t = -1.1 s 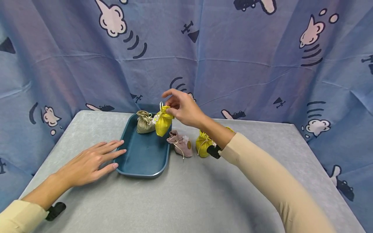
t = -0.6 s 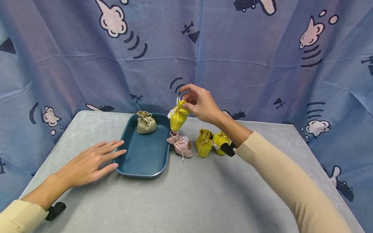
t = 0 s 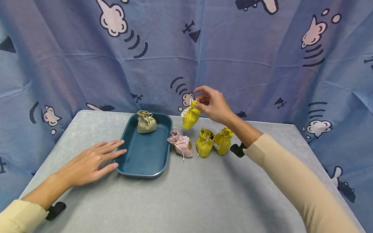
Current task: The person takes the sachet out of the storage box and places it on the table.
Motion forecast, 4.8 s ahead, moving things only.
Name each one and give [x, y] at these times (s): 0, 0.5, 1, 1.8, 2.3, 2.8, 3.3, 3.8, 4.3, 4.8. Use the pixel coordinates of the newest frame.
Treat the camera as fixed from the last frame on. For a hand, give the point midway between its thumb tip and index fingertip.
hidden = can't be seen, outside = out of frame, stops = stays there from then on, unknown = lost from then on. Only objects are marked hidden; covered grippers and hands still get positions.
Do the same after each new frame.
yellow drawstring sachet: [191, 116] [192, 125] [193, 129] stops
right hand: [200, 100] [201, 110] [202, 114] [197, 109] [177, 106] [162, 108] [153, 111] [149, 113] stops

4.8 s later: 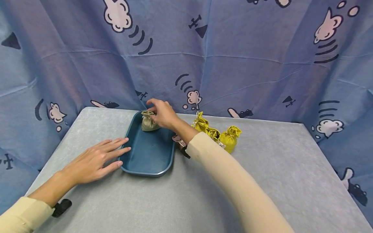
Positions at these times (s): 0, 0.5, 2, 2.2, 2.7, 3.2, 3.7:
gray-green drawstring sachet: [150, 122] [151, 123] [190, 102] [202, 102] [219, 105] [227, 107] [223, 120]
right hand: [155, 110] [156, 109] [200, 82] [213, 82] [232, 86] [241, 88] [236, 100]

